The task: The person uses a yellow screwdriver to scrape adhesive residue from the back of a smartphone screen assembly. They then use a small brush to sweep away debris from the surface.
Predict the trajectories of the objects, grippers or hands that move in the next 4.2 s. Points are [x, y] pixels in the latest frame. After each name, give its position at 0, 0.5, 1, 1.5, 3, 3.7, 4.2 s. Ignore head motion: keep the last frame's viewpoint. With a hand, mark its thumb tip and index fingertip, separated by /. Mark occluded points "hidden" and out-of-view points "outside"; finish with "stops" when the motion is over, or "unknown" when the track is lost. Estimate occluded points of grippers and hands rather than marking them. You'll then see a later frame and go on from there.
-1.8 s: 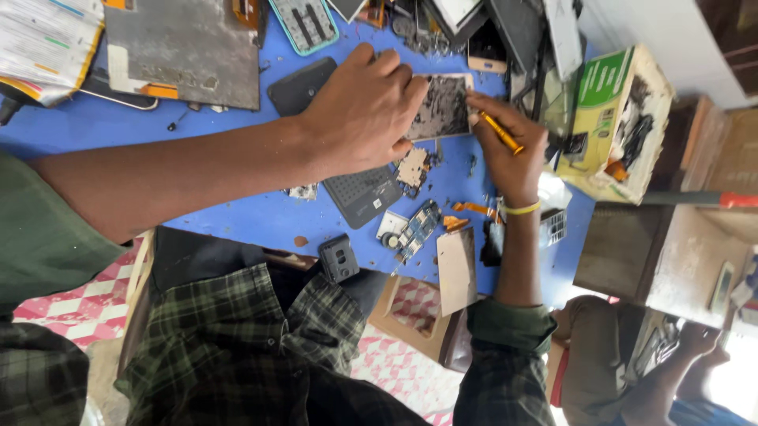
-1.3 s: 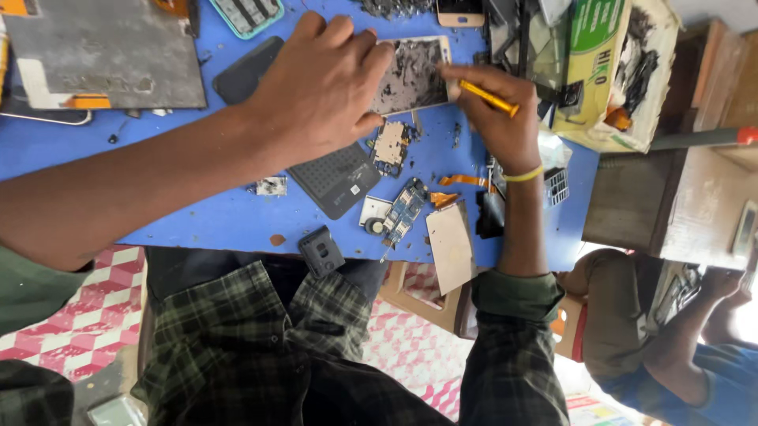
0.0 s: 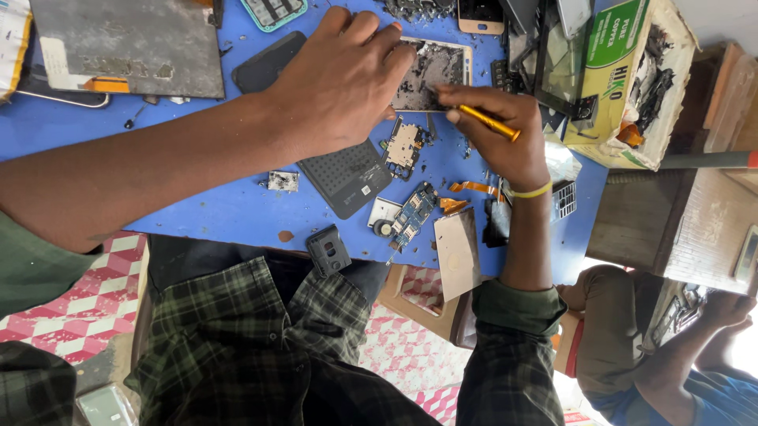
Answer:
yellow screwdriver: [486, 120] [486, 112] [481, 110] [479, 113] [476, 110] [474, 105] [427, 115]
right hand: [451, 108]/[447, 88] [449, 104]/[447, 85] [453, 99]/[448, 81] [444, 101]/[440, 82] [443, 98]/[442, 79] [447, 90]/[447, 67] [416, 96]/[410, 68]

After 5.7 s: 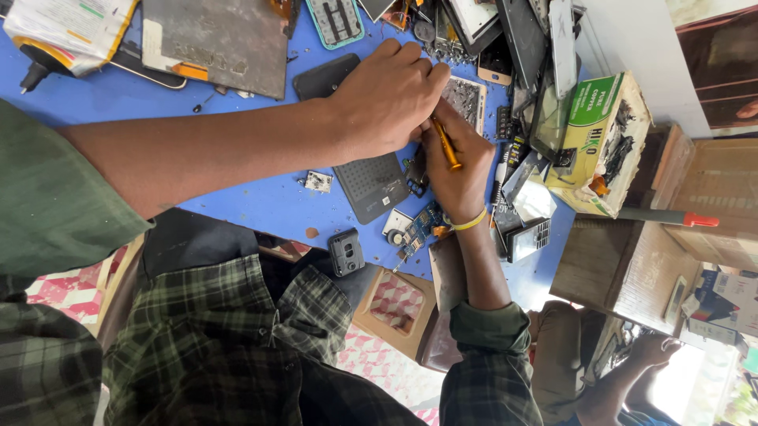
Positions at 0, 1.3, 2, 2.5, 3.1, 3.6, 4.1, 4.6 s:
yellow screwdriver: [444, 142] [456, 139] [454, 141] [449, 147] [504, 150] [506, 143] [508, 145] [522, 152]
right hand: [436, 123]/[441, 96] [437, 118]/[442, 91] [439, 123]/[441, 94] [443, 129]/[439, 106] [484, 135]/[485, 114] [486, 125]/[486, 108] [484, 127]/[483, 111] [494, 135]/[493, 121]

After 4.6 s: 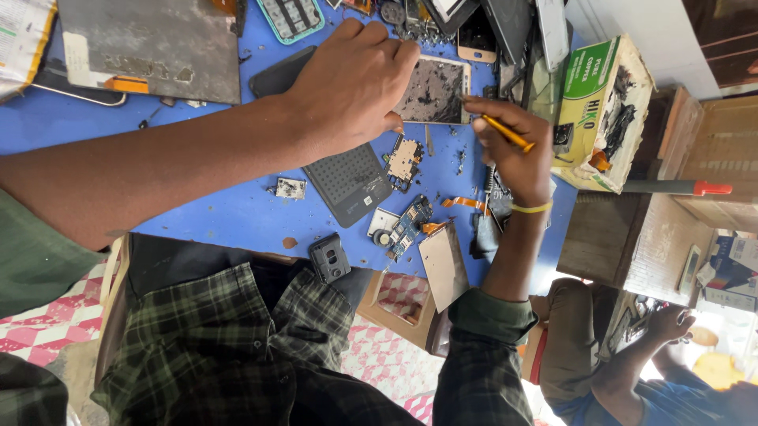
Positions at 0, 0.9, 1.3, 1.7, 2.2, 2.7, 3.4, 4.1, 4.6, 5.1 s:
yellow screwdriver: [505, 130] [500, 128] [496, 125] [503, 124] [503, 123] [511, 118] [495, 123] [507, 108] [529, 97] [523, 95]
left hand: [394, 127]/[395, 60] [394, 132]/[398, 61] [394, 131]/[397, 60] [393, 126]/[401, 56] [393, 128]/[401, 57] [397, 127]/[403, 55] [397, 124]/[411, 55] [401, 120]/[425, 50] stops
right hand: [473, 116]/[470, 101] [475, 113]/[472, 101] [472, 109]/[471, 99] [477, 108]/[472, 99] [477, 107]/[475, 97] [485, 105]/[482, 94] [468, 103]/[480, 90] [482, 100]/[485, 90] [491, 97]/[489, 102] [484, 95]/[480, 101]

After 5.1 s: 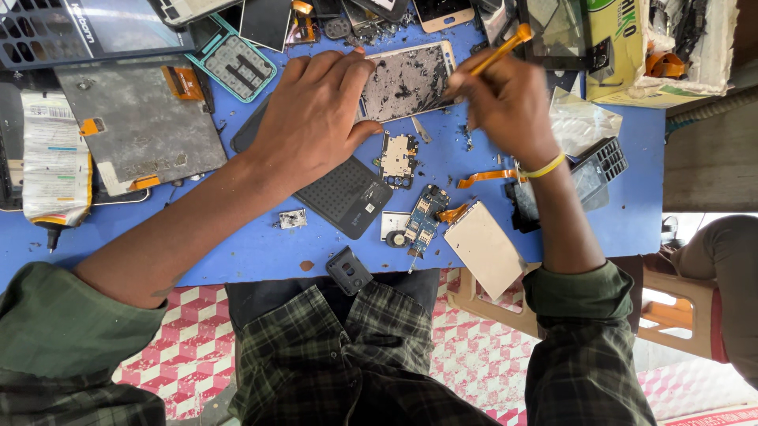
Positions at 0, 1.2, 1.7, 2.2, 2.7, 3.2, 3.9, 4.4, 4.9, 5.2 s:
yellow screwdriver: [495, 56] [481, 74] [487, 68] [487, 59] [500, 57] [492, 61] [491, 61] [463, 81] [474, 59] [462, 67]
left hand: [376, 133]/[366, 68] [376, 134]/[366, 72] [377, 134]/[365, 73] [379, 134]/[368, 74] [378, 137]/[364, 78] [378, 137]/[365, 80] [375, 137]/[363, 78] [374, 138]/[361, 77] [376, 140]/[359, 82] [375, 140]/[354, 81]
right hand: [451, 76]/[454, 82] [446, 90]/[445, 94] [446, 88]/[450, 87] [446, 80]/[454, 81] [455, 70]/[459, 77] [455, 73]/[458, 79] [448, 78]/[451, 79] [435, 97]/[440, 96] [433, 79]/[439, 81] [431, 85]/[431, 87]

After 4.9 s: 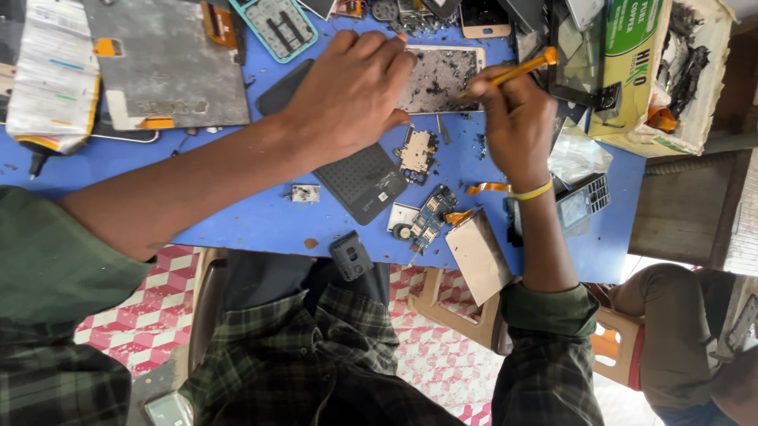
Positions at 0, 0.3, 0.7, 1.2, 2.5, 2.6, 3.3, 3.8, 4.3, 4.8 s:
yellow screwdriver: [516, 71] [501, 75] [531, 64] [521, 75] [524, 76] [537, 68] [535, 72] [545, 70] [531, 73] [519, 74]
right hand: [473, 80]/[476, 83] [468, 85]/[465, 87] [489, 73]/[486, 80] [480, 80]/[478, 82] [492, 82]/[489, 87] [496, 78]/[494, 83] [497, 82]/[498, 87] [501, 76]/[502, 81] [489, 79]/[487, 85] [481, 80]/[482, 82]

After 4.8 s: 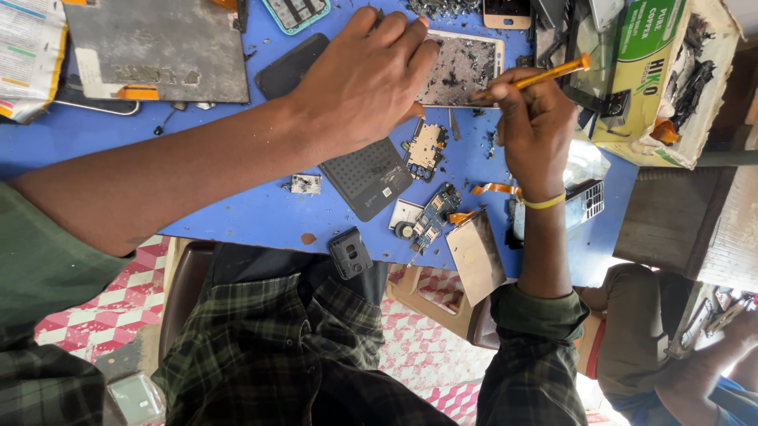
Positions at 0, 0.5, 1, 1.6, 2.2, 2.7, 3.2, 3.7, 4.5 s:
yellow screwdriver: [545, 76] [552, 71] [546, 79] [555, 72] [546, 77] [578, 70] [550, 81] stops
right hand: [504, 80]/[503, 81] [509, 75]/[503, 81] [504, 78]/[506, 82] [508, 73]/[508, 76] [500, 81]/[499, 83] [531, 70]/[529, 76] [510, 86]/[500, 92] [499, 94]/[495, 94] [509, 80]/[508, 77]

